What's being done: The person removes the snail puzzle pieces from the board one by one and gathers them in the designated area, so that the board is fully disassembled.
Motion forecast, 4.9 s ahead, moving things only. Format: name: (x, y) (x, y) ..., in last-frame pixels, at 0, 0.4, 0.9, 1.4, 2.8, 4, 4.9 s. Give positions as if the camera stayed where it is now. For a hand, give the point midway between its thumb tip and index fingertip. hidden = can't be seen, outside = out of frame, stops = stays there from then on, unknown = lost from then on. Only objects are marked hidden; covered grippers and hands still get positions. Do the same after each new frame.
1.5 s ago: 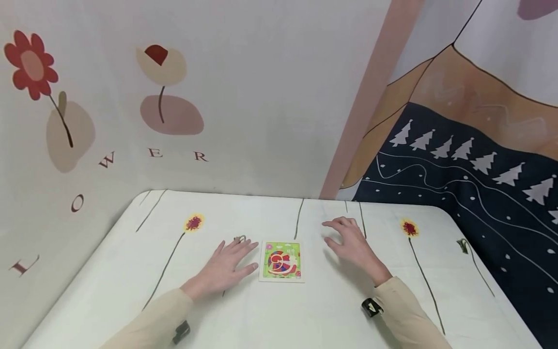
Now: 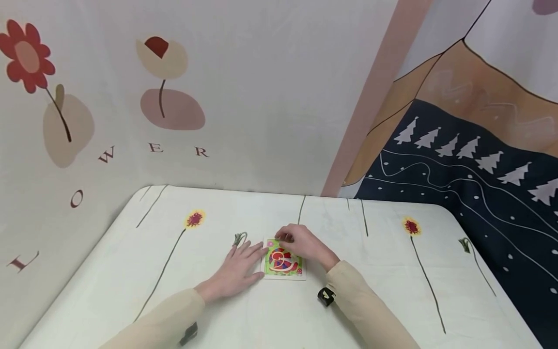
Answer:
green puzzle piece with pink flower: (272, 244) (272, 244) (271, 244) (272, 244) (272, 242) (281, 241) (305, 237)
right hand: (269, 243) (267, 243) (262, 243) (262, 244) (263, 240) (275, 238) (300, 233)

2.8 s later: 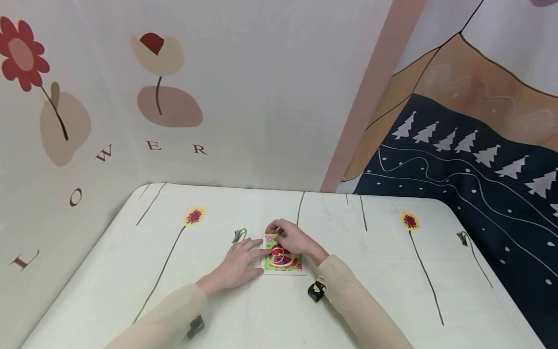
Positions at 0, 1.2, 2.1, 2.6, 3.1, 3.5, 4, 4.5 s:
green puzzle piece with pink flower: (271, 238) (280, 237) (305, 233) (318, 230) (329, 230) (335, 230) stops
right hand: (263, 236) (274, 235) (300, 229) (312, 226) (325, 225) (329, 225) stops

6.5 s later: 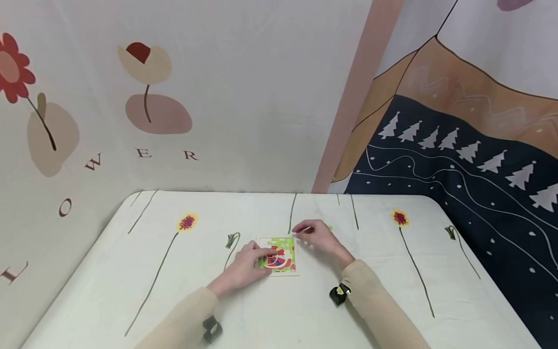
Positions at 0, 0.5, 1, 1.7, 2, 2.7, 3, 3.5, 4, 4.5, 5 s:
green puzzle edge piece: (278, 242) (278, 242) (276, 242) (276, 241) (275, 241) (276, 238) (279, 237) (286, 235) (299, 233) (313, 233) (326, 233)
right hand: (287, 234) (271, 239) (266, 242) (267, 243) (267, 237) (270, 235) (273, 234) (279, 230) (294, 229) (307, 228) (320, 228)

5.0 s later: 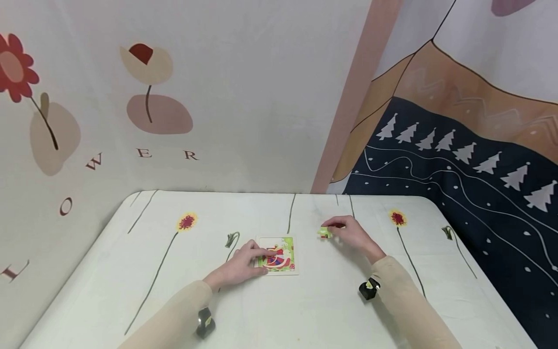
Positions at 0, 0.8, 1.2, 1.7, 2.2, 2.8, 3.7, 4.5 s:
green puzzle edge piece: (325, 233) (338, 232) stops
right hand: (318, 228) (333, 227) (334, 227) (332, 226) (332, 227) (333, 226) (320, 225) (303, 230)

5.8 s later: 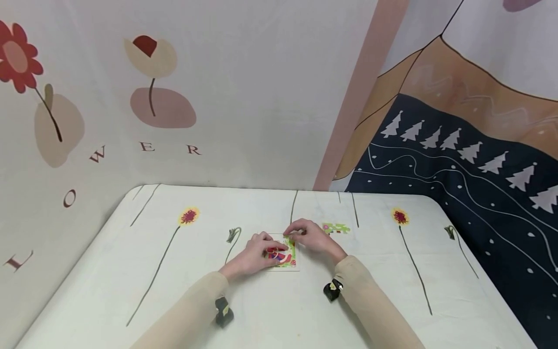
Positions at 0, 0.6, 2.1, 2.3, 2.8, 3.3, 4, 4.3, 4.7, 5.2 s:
light green puzzle corner piece: (290, 240) (291, 241) (291, 238) (291, 237) (297, 232) (310, 231) (327, 233) (334, 232) (344, 231) (352, 230)
right hand: (279, 236) (280, 241) (284, 233) (285, 232) (291, 226) (305, 226) (322, 228) (330, 227) (340, 225) (348, 223)

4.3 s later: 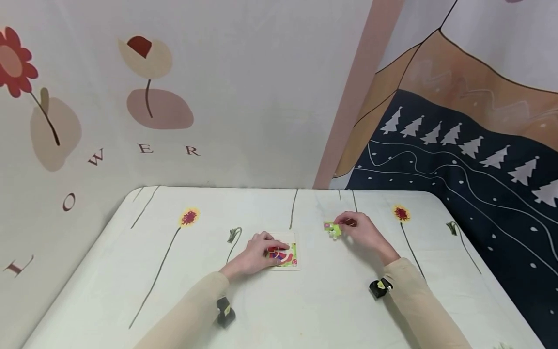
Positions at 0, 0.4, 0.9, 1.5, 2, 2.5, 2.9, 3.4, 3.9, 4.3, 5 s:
light green puzzle corner piece: (335, 231) (345, 230) (352, 228) stops
right hand: (331, 225) (341, 223) (348, 221) (351, 222) (349, 223) (351, 222) (345, 223) (335, 226) (313, 231) (295, 237) (287, 246)

